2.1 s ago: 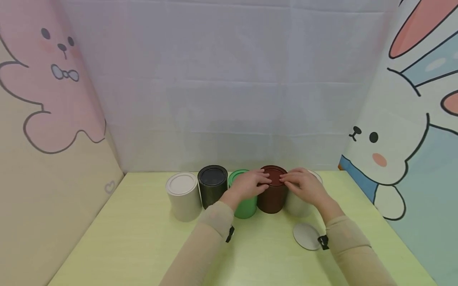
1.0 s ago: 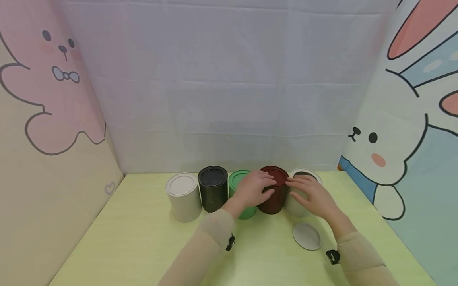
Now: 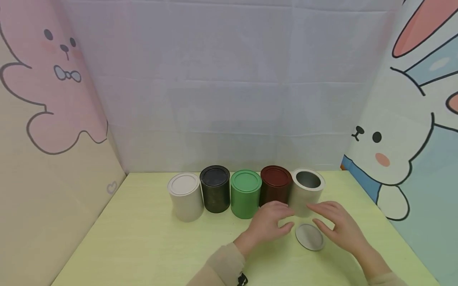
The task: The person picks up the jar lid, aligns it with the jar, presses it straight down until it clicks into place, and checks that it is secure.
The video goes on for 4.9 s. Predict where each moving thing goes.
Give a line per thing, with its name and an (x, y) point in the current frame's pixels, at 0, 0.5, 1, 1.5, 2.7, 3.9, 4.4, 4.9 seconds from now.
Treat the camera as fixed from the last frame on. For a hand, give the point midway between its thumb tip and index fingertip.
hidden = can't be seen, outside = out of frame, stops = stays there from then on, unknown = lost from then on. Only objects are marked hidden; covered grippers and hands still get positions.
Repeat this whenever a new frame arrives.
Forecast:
white round jar lid: (310, 237) (310, 237) (310, 237) (310, 237) (310, 237) (314, 234) (317, 225) (316, 212)
left hand: (293, 219) (294, 225) (299, 239) (301, 236) (301, 236) (305, 233) (307, 223) (306, 211)
right hand: (309, 213) (315, 226) (314, 236) (314, 237) (312, 238) (317, 236) (322, 227) (323, 214)

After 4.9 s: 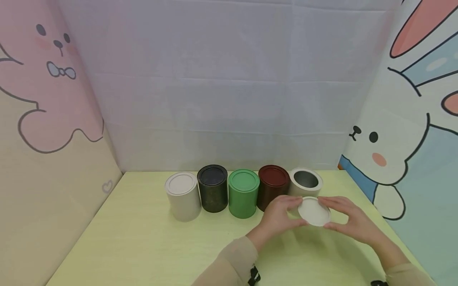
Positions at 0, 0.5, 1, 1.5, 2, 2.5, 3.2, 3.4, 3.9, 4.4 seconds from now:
white round jar lid: (314, 211) (311, 195) (309, 188) (309, 181) (308, 179) stops
left hand: (304, 210) (302, 196) (301, 188) (302, 183) (297, 187) (297, 186) (297, 189) stops
right hand: (320, 214) (321, 199) (317, 191) (316, 184) stops

